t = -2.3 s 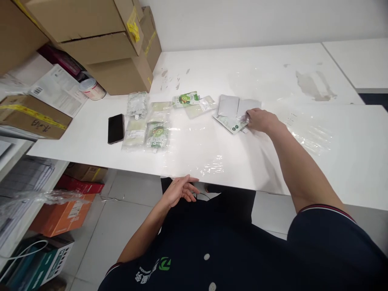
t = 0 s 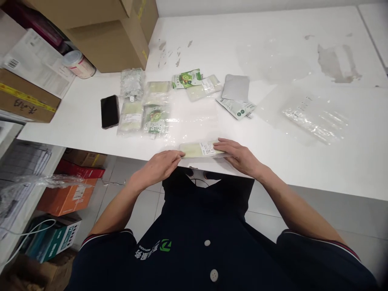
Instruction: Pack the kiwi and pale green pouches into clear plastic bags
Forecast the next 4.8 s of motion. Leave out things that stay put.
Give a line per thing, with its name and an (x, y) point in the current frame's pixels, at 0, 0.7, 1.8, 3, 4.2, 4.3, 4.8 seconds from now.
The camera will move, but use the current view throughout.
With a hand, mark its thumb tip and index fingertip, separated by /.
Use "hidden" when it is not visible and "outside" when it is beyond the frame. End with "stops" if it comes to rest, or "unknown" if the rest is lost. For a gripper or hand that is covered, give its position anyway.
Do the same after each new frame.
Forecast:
pale green pouch with silver back: (199, 150) (200, 128) (197, 131) (200, 143) (191, 133) (188, 129) (174, 120)
clear plastic bag: (194, 133) (196, 121) (192, 131) (193, 134) (191, 132) (188, 128) (174, 120)
left hand: (180, 161)/(182, 159) (184, 138)/(191, 132) (180, 125)/(179, 118) (184, 128)/(184, 124) (178, 129)/(177, 117) (181, 127)/(181, 121) (187, 131)/(185, 121)
right hand: (224, 155)/(213, 149) (212, 121)/(215, 120) (212, 130)/(214, 133) (198, 138)/(197, 130) (196, 117)/(196, 112) (192, 113)/(192, 108) (225, 106)/(226, 104)

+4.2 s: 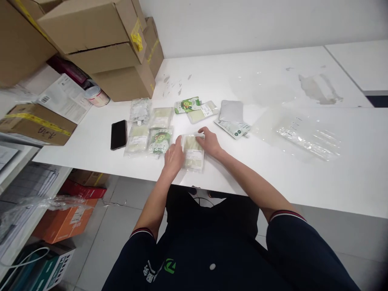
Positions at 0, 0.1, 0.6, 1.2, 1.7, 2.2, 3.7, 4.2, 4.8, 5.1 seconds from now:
pale green pouch with silver back: (193, 153) (191, 148) (179, 140) stops
kiwi print pouch: (233, 128) (233, 128) (233, 128) (233, 128) (233, 128) (233, 128) (288, 133) (221, 171) (223, 171) (227, 154)
clear plastic bag: (193, 151) (191, 148) (179, 140) stops
clear plastic bag with black print: (308, 136) (308, 136) (308, 136) (304, 108) (204, 150) (185, 151) (212, 155) (218, 148) (218, 148) (223, 142)
left hand: (182, 149)/(181, 138) (184, 147)/(184, 142) (190, 151)/(188, 142) (203, 150)/(203, 141) (193, 145)/(194, 146) (169, 143)/(171, 146) (197, 176)/(202, 177) (206, 183)/(208, 185) (210, 177)/(211, 178) (212, 141)/(208, 146)
right hand: (198, 138)/(198, 134) (194, 134)/(194, 129) (223, 128)/(224, 127) (319, 109)/(317, 112) (235, 131)/(222, 136) (193, 152)/(198, 138) (322, 136)/(310, 142) (232, 161)/(236, 169) (237, 192)/(226, 169) (236, 155)/(233, 157)

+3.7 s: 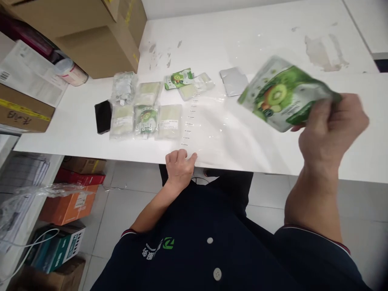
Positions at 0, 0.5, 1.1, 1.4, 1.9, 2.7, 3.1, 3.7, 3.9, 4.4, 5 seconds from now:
kiwi print pouch: (285, 95) (212, 146) (214, 145) (217, 127) (213, 124) (210, 124) (210, 126) (214, 128) (215, 119) (210, 131) (206, 132)
clear plastic bag with black print: (205, 132) (211, 125) (210, 123) (216, 117) (211, 114) (208, 123) (207, 126) (210, 126) (212, 117) (208, 126) (206, 131)
left hand: (189, 154)/(195, 155) (199, 161)/(201, 163) (202, 154)/(204, 156) (204, 116)/(200, 122) (199, 130)/(206, 120) (199, 113)/(195, 110) (205, 123)/(205, 120) (202, 131)/(192, 122) (195, 125)/(185, 119) (205, 116)/(204, 110) (205, 116)/(198, 114)
right hand: (321, 97)/(307, 107) (225, 137)/(229, 144) (229, 166)/(219, 145) (229, 130)/(226, 132) (227, 119)/(229, 113) (227, 126)/(229, 129) (226, 124)/(228, 112) (217, 126)/(225, 124) (223, 117)/(231, 118) (220, 114)/(217, 100) (214, 112)/(215, 114)

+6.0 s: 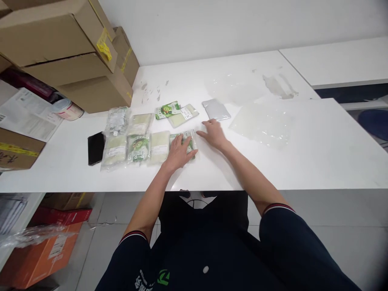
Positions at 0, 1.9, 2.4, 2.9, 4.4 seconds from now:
pale green pouch with silver back: (216, 110) (211, 107) (246, 131) (222, 157) (224, 152)
clear plastic bag: (261, 125) (212, 157) (235, 154) (232, 143) (234, 137)
left hand: (196, 150)/(191, 137) (184, 166)/(187, 160) (221, 173)/(222, 154) (215, 167)/(217, 172) (208, 149)/(219, 145)
right hand: (199, 131)/(202, 124) (212, 115)/(215, 113) (265, 134)/(260, 136) (232, 150)/(228, 151) (235, 154)/(231, 142)

